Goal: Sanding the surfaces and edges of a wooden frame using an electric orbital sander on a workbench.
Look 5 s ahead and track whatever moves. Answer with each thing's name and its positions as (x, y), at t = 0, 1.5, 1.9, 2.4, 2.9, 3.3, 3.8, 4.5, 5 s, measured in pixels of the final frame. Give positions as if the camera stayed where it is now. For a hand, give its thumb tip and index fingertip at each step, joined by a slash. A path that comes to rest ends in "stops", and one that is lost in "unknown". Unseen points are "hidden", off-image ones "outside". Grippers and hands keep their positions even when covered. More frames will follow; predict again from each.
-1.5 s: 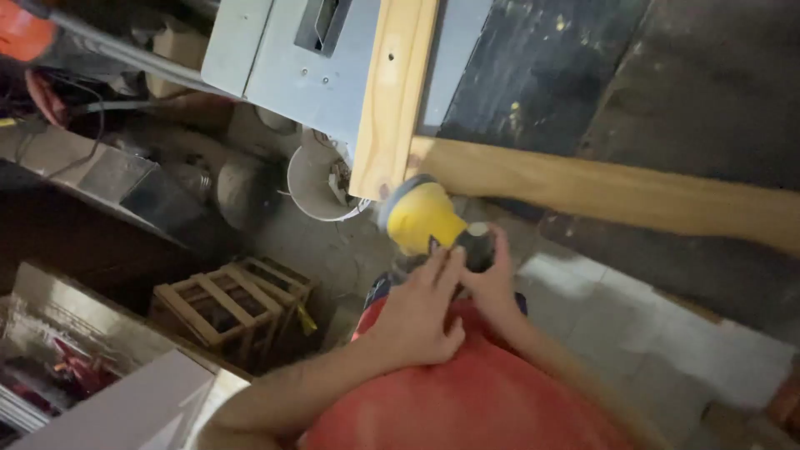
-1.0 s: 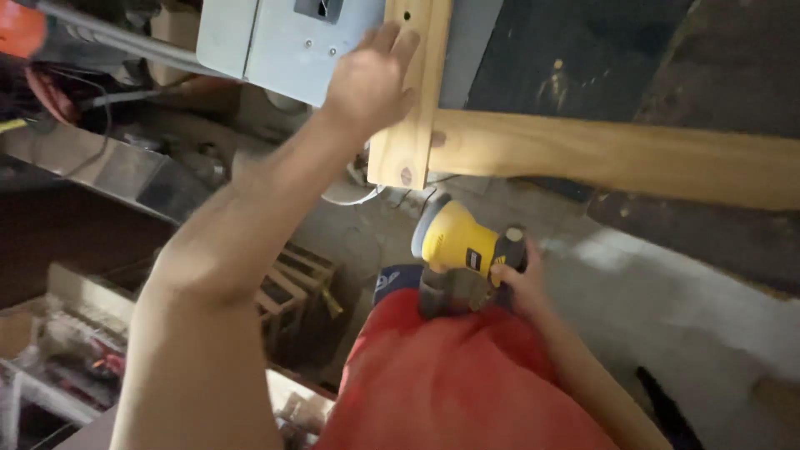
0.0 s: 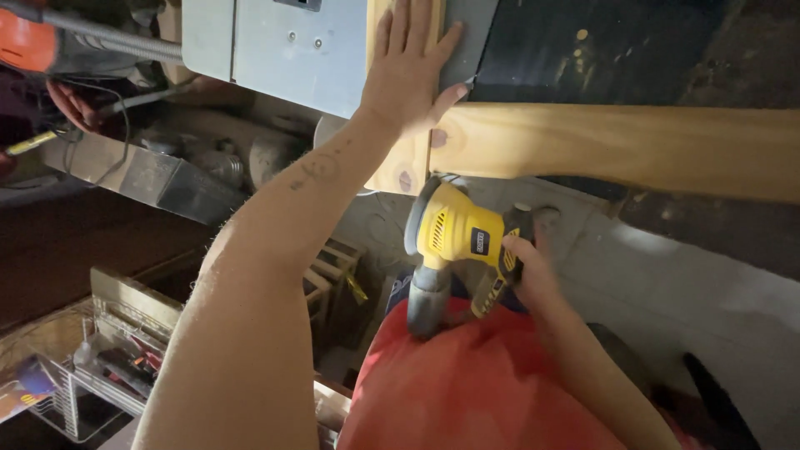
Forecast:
yellow and black orbital sander: (462, 231) (472, 228) (470, 239) (454, 247) (427, 273) (446, 261) stops
left hand: (471, 86)/(462, 24) (464, 85)/(461, 29) (465, 86)/(460, 28) (462, 91)/(458, 32) (463, 91)/(452, 35) (462, 89)/(454, 38) (466, 86)/(455, 34) (470, 88)/(453, 40) (470, 88)/(455, 41)
right hand: (504, 239)/(504, 222) (518, 222)/(502, 234) (514, 236)/(496, 243) (494, 256)/(467, 256) (463, 290)/(450, 278) (481, 286)/(460, 272) (473, 282)/(460, 264) (473, 274)/(452, 264) (476, 280)/(461, 264)

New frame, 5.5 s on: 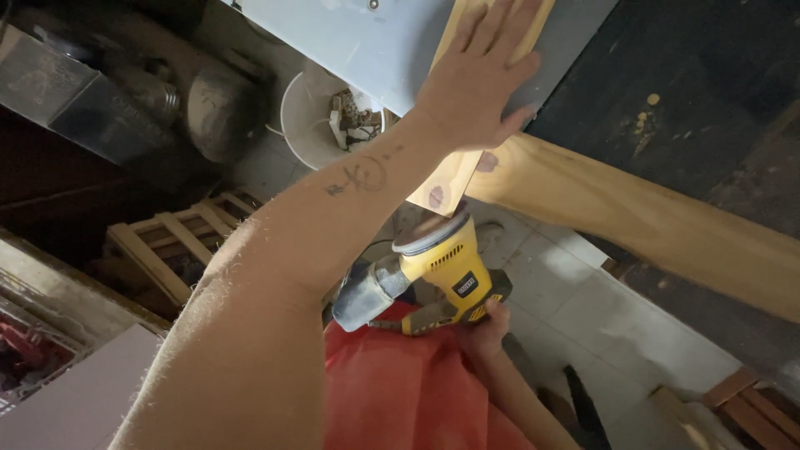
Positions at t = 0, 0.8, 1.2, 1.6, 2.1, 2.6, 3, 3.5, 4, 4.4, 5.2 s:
yellow and black orbital sander: (451, 269) (457, 263) (457, 263) (454, 261) (460, 260) (467, 260) (474, 261) (471, 252) (465, 255) (453, 263) (446, 262)
right hand: (487, 301)/(463, 278) (493, 290)/(470, 270) (492, 292)/(471, 269) (489, 289)/(473, 274) (496, 289)/(479, 270) (506, 283)/(486, 268) (520, 278)/(494, 264) (512, 269)/(495, 257) (503, 279)/(480, 262) (490, 294)/(471, 278) (473, 296)/(451, 274)

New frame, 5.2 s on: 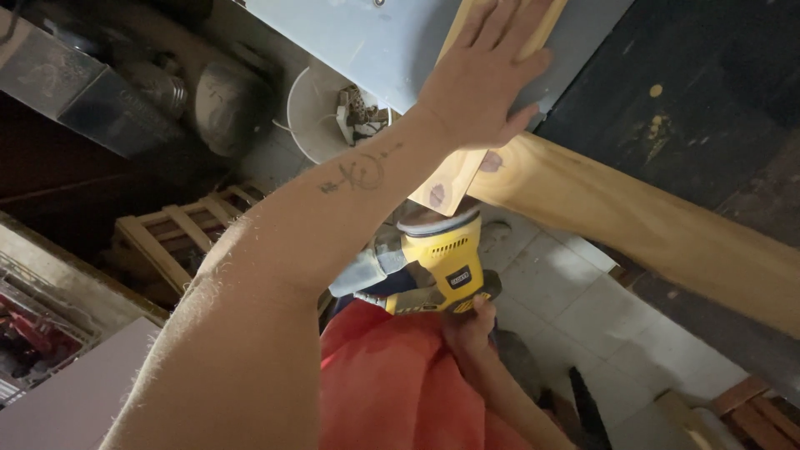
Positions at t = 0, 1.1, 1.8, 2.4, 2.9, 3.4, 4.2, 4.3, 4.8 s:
yellow and black orbital sander: (449, 261) (514, 295) (610, 229) outside (620, 213) (755, 253) (629, 178) (676, 194) (680, 267)
left hand: (540, 112)/(548, 55) (544, 383)/(590, 359) (593, 265)/(653, 165) outside (654, 210)/(635, 129) (798, 256)/outside (661, 188)/(672, 97) (728, 196)/(755, 105) (713, 283)/(749, 193)
right hand: (475, 297)/(454, 274) (544, 350)/(557, 315) (713, 290)/(785, 241) (734, 304)/outside (732, 302)/outside (731, 305)/outside (733, 301)/outside stops

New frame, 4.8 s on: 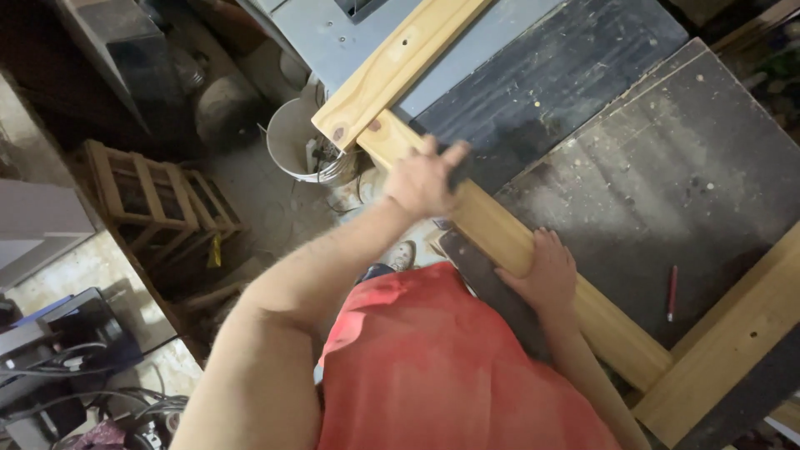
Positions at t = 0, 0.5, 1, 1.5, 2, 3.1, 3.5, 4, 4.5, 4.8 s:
yellow and black orbital sander: (438, 185) (432, 138) (459, 204) (385, 142) (400, 172) (457, 178) (423, 127) (533, 231) (497, 217) (438, 145)
left hand: (452, 198)/(465, 145) (439, 137)/(456, 93) (473, 220)/(490, 177) (395, 152)/(396, 100) (412, 193)/(404, 140) (465, 193)/(485, 154) (439, 132)/(440, 87) (531, 229)/(584, 215) (524, 228)/(533, 192) (442, 154)/(454, 109)
right hand: (499, 271)/(536, 232) (499, 269)/(538, 232) (499, 270)/(537, 231) (500, 268)/(538, 229) (501, 271)/(539, 229) (500, 267)/(540, 233) (499, 268)/(538, 232) (684, 341)/(723, 359) (671, 352)/(721, 378) (646, 358)/(703, 389)

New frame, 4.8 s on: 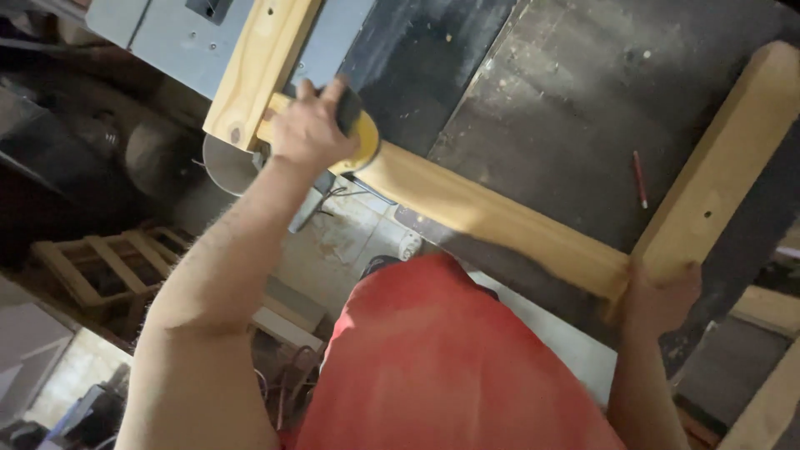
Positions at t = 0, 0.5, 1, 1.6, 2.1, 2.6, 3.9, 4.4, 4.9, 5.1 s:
yellow and black orbital sander: (344, 129) (411, 153) (574, 243) (420, 177) (353, 141) (489, 231) (442, 176) (477, 230) (364, 165) (405, 182)
left hand: (351, 137)/(345, 84) (435, 148)/(425, 101) (585, 250)/(617, 213) (427, 189)/(442, 136) (358, 146)/(350, 93) (512, 250)/(526, 194) (467, 167)/(464, 121) (500, 232)/(512, 195) (370, 167)/(356, 121) (421, 175)/(408, 139)
right hand: (634, 256)/(696, 266) (643, 253)/(694, 257) (643, 252)/(687, 245) (636, 254)/(680, 246) (639, 255)/(680, 247) (644, 258)/(682, 251) (643, 257)/(685, 248) stops

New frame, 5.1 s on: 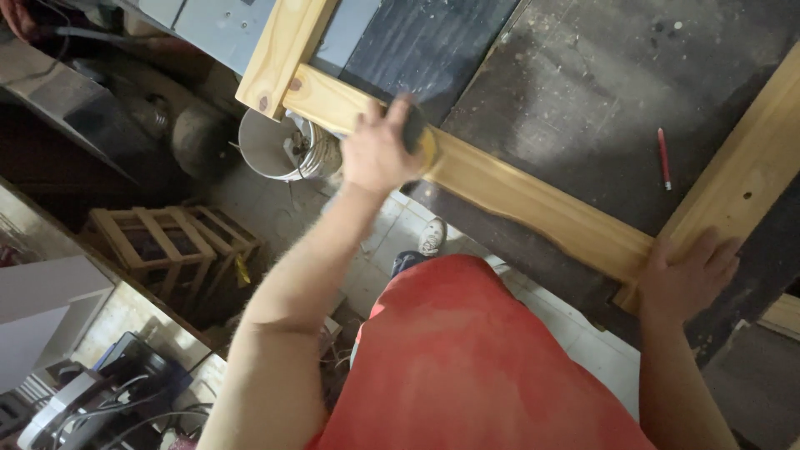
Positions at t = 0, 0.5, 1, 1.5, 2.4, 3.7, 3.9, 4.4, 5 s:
yellow and black orbital sander: (408, 144) (505, 204) (382, 119) (488, 162) (356, 87) (508, 189) (464, 150) (561, 191) (657, 247)
left hand: (424, 137)/(411, 100) (517, 214)/(540, 170) (388, 116)/(382, 69) (496, 179)/(534, 111) (351, 83)/(350, 25) (530, 208)/(555, 164) (479, 163)/(486, 112) (552, 202)/(599, 161) (641, 256)/(703, 221)
right hand: (669, 241)/(717, 231) (673, 237)/(718, 232) (669, 241)/(717, 231) (671, 237)/(717, 231) (671, 241)/(716, 230) (669, 238)/(720, 231) (660, 259)/(711, 237) (674, 268)/(700, 242) (682, 266)/(698, 241)

